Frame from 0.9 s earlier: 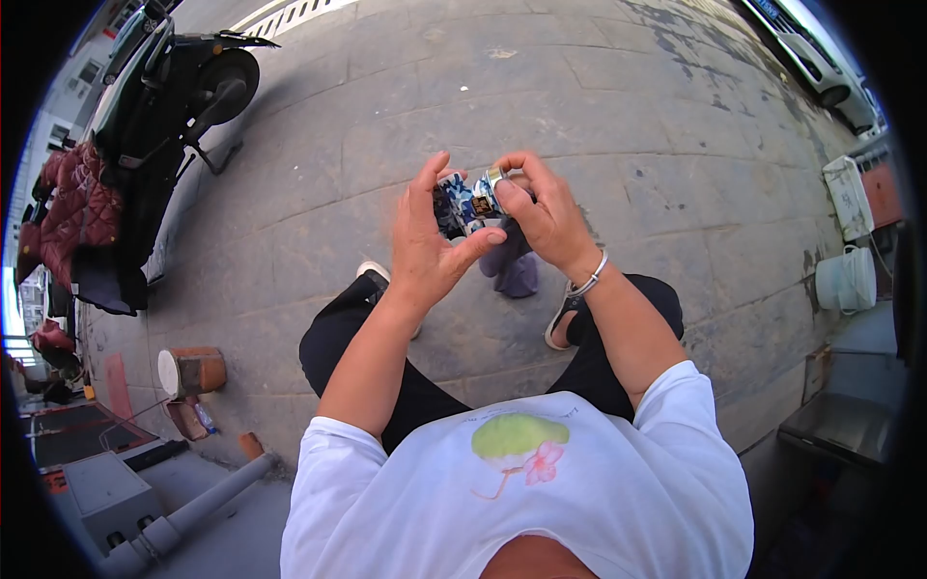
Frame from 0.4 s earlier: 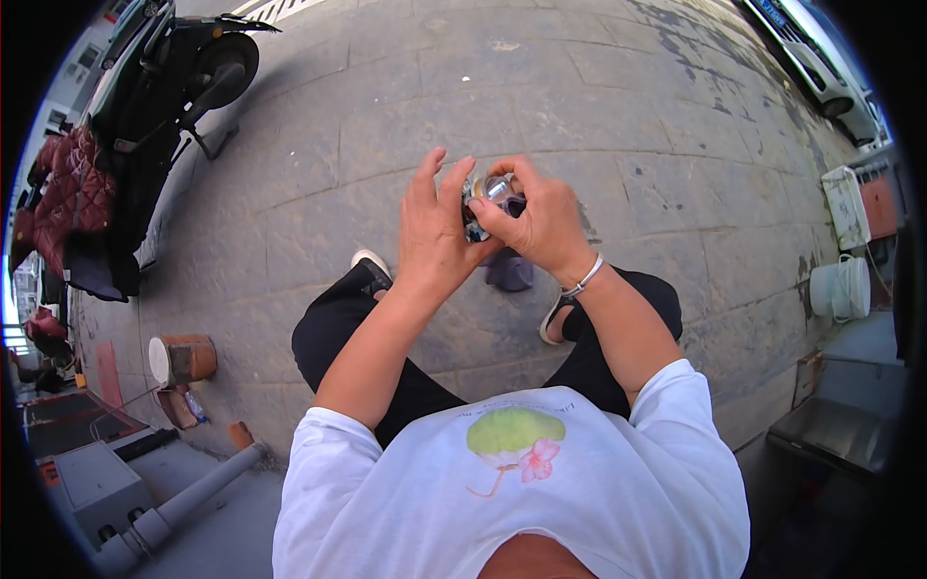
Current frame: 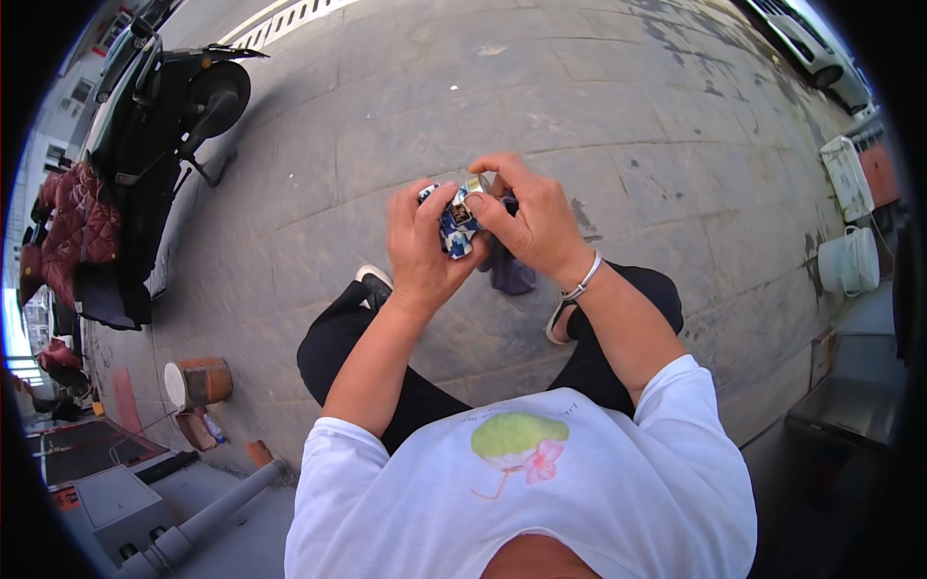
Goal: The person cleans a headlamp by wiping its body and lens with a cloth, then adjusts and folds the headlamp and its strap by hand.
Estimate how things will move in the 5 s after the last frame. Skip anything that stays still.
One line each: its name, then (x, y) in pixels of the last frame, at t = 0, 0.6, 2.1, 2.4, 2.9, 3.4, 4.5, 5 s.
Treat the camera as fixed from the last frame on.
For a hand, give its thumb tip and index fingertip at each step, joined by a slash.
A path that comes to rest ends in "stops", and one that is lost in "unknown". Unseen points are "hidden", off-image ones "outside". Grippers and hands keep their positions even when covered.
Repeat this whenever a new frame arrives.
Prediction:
blue camouflage headlamp with strap: (461, 217) (465, 225) (465, 242) (470, 226) (468, 218) (473, 224) stops
left hand: (478, 229)/(451, 186) (481, 241)/(461, 199) (446, 207)/(480, 222) (446, 207)/(470, 192) (478, 223)/(460, 186) (473, 235)/(467, 187) (446, 211)/(467, 188) (506, 262)/(457, 169)
right hand: (467, 201)/(486, 181) (468, 200)/(482, 194) (476, 187)/(464, 192) (480, 180)/(481, 189) (482, 174)/(495, 192) (488, 169)/(497, 202) (492, 174)/(502, 194) (488, 176)/(473, 210)

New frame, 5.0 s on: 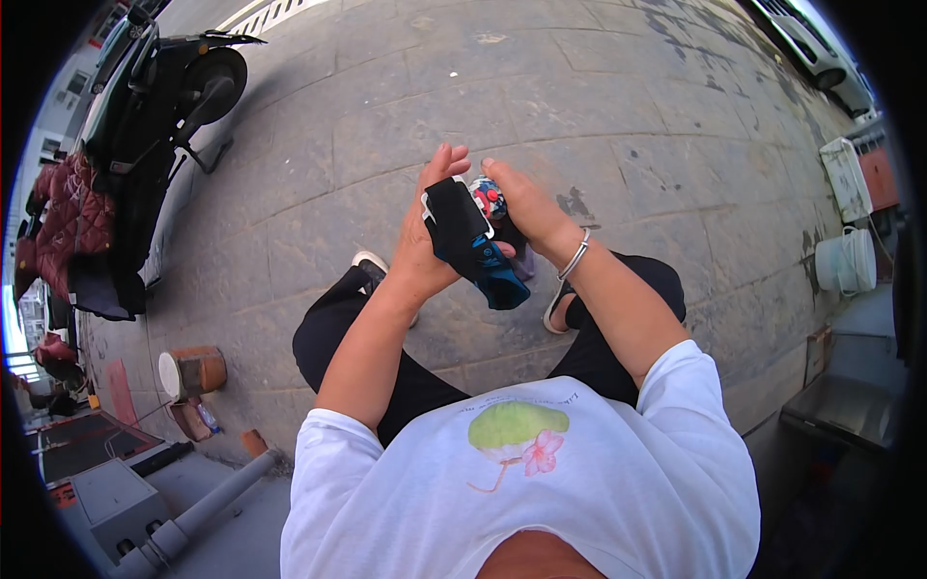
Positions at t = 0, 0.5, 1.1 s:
left hand: (510, 244)/(461, 148) (496, 196)/(465, 178) (480, 183)/(457, 170)
right hand: (491, 158)/(475, 192) (490, 157)/(486, 183) (494, 153)/(491, 179)

